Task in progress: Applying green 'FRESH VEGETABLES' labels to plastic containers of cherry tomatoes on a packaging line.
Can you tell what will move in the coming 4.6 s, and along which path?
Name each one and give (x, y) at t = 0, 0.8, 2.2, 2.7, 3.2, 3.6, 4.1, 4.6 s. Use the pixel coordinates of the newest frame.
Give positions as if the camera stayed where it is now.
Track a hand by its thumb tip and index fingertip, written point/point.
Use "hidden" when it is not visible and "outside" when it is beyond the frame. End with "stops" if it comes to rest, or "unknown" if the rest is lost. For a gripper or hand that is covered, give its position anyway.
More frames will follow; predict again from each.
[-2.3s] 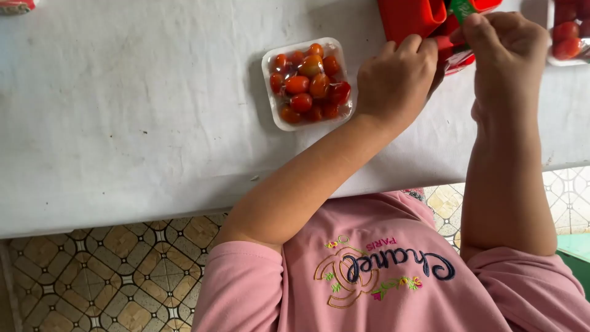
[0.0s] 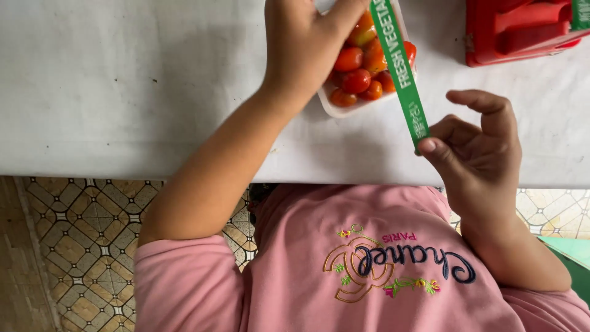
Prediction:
wrapped white tray of cherry tomatoes: (367, 63) (367, 63) (365, 42) (367, 43) (363, 35) (366, 33) (375, 35) (392, 33)
green FRESH VEGETABLES label strip: (396, 65) (365, 47) (366, 37) (374, 35) (373, 29) (371, 31) (355, 41) (354, 46)
left hand: outside/(335, 10) outside outside/(295, 7) unknown
right hand: (422, 144)/(454, 103) (390, 121)/(421, 91) (382, 94)/(419, 61) (385, 88)/(434, 29) (386, 87)/(433, 31) (386, 87)/(434, 29) (388, 80)/(478, 10) (431, 70)/(483, 27)

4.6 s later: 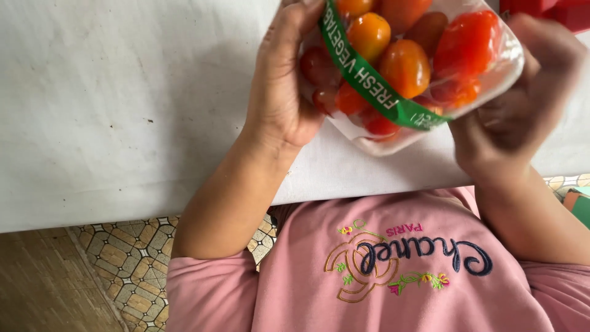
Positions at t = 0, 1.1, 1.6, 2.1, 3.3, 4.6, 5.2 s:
wrapped white tray of cherry tomatoes: (407, 66) (410, 132) outside outside outside stops
wrapped white tray of cherry tomatoes: hidden outside outside outside outside outside (352, 37)
green FRESH VEGETABLES label strip: (362, 78) (410, 155) hidden outside outside stops
left hand: outside/(307, 25) (419, 114)/(420, 104) (257, 11)/(294, 4) (291, 3)/(318, 4) (294, 49)/(347, 28) (290, 51)/(322, 46) outside
right hand: (455, 93)/(521, 40) (537, 68)/(459, 70) unknown

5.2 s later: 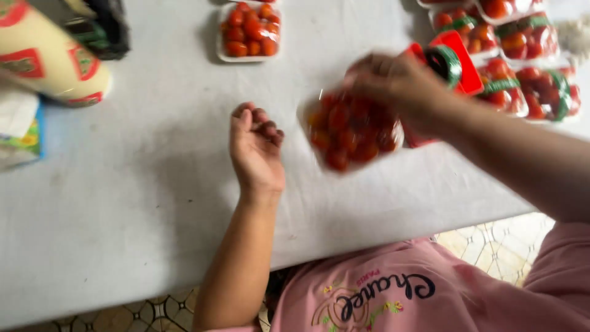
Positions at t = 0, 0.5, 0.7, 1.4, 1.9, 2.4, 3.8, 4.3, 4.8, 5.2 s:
wrapped white tray of cherry tomatoes: (352, 127) (370, 172) (385, 172) stops
green FRESH VEGETABLES label strip: hidden hidden hidden (453, 108) (504, 164) (477, 174) (494, 178) (402, 173) (399, 184) (394, 180)
red tape dispenser with green tape roll: (442, 74) (442, 74) (442, 74) (428, 110) (435, 119) (435, 134) stops
left hand: (245, 112)/(250, 109) (265, 110)/(266, 108) (267, 111)/(265, 107) (419, 129)/(432, 134) (441, 137)/(426, 131) (471, 143)/(455, 148) (498, 132)/(473, 145) (397, 137)/(394, 135) (389, 159)/(378, 156) (384, 154)/(372, 150)
right hand: (347, 85)/(348, 76) (361, 141)/(372, 136) (374, 158)/(386, 122) (455, 106)/(455, 120) (546, 216)/(542, 225) (509, 240)/(507, 242) (496, 235)/(496, 232) (428, 245)/(414, 238) (434, 231)/(428, 225) (432, 228)/(430, 190)

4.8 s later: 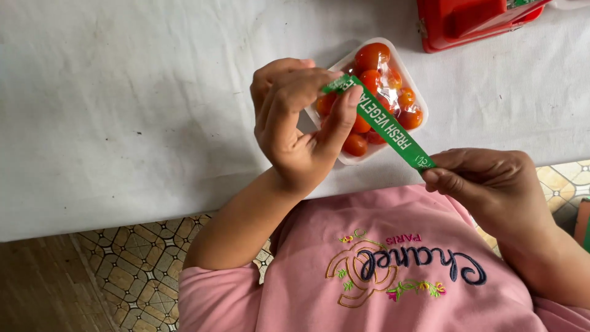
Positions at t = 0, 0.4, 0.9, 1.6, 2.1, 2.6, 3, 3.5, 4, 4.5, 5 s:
wrapped white tray of cherry tomatoes: (368, 101) (368, 101) (368, 101) (368, 101) (366, 94) (362, 95) (363, 89) (361, 88) (349, 91) (347, 97) (352, 103)
green FRESH VEGETABLES label strip: (380, 120) (375, 113) (364, 97) (359, 92) (358, 91) (360, 93) (359, 86) (356, 90) (346, 96) (341, 99) (349, 110)
left hand: (352, 89)/(330, 84) (348, 77)/(330, 71) (340, 56)/(328, 52) (338, 52)/(327, 44) (338, 51)/(327, 46) (337, 51)/(327, 45) (335, 51)/(321, 45) (341, 58)/(328, 54) (332, 64)/(317, 64) (330, 63)/(328, 71) (332, 80)/(342, 76)
right hand: (427, 179)/(423, 170) (423, 177)/(438, 122) (407, 166)/(430, 116) (396, 158)/(425, 91) (388, 155)/(416, 88) (395, 152)/(429, 100) (397, 140)/(419, 101) (425, 86)/(403, 58) (408, 52)/(367, 62) (390, 103)/(376, 68) (388, 111)/(380, 72)

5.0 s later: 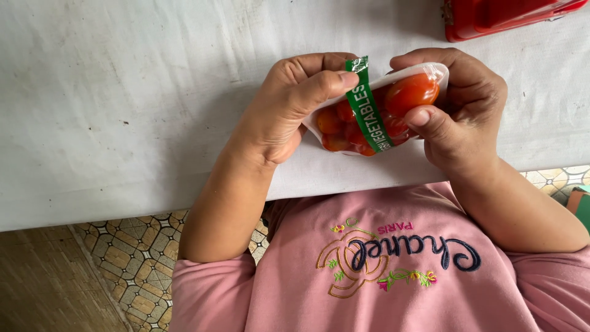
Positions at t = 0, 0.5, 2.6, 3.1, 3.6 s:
wrapped white tray of cherry tomatoes: (376, 109) (383, 130) outside stops
wrapped white tray of cherry tomatoes: hidden hidden outside outside (305, 11)
green FRESH VEGETABLES label strip: (367, 111) (380, 142) hidden hidden hidden
left hand: (351, 76)/(361, 70) (368, 100)/(374, 96) outside outside (315, 21)/(267, 5)
right hand: (413, 116)/(403, 66) (434, 126)/(403, 78) unknown

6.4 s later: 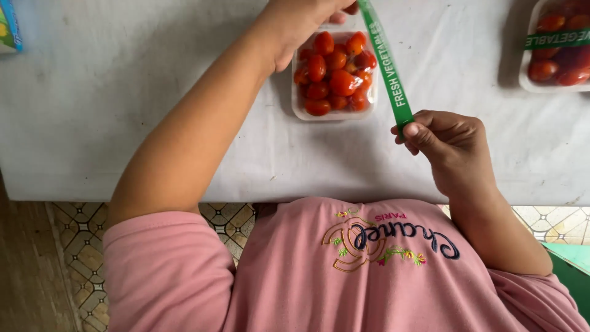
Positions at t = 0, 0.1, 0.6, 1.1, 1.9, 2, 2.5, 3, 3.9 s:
wrapped white tray of cherry tomatoes: (335, 74) (340, 83) (356, 92) (356, 92) (356, 92) (356, 92) (356, 92) (356, 93) (357, 87)
green FRESH VEGETABLES label strip: (386, 66) (373, 72) (359, 84) (353, 87) (349, 82) (349, 81) (347, 80) (345, 81) (363, 61)
left hand: outside/(351, 7) (336, 6)/(321, 13) (330, 50)/(314, 44) (328, 49)/(313, 41) (329, 47)/(314, 40) (328, 47)/(315, 41) (328, 48)/(314, 40) (324, 47)/(314, 39) (314, 50)/(308, 39)
right hand: (406, 126)/(402, 141) (406, 136)/(403, 134) (406, 149)/(424, 86) (393, 140)/(403, 95) (387, 133)/(407, 85) (386, 132)/(403, 83) (382, 132)/(402, 81) (378, 133)/(404, 83) (383, 105)/(432, 76)

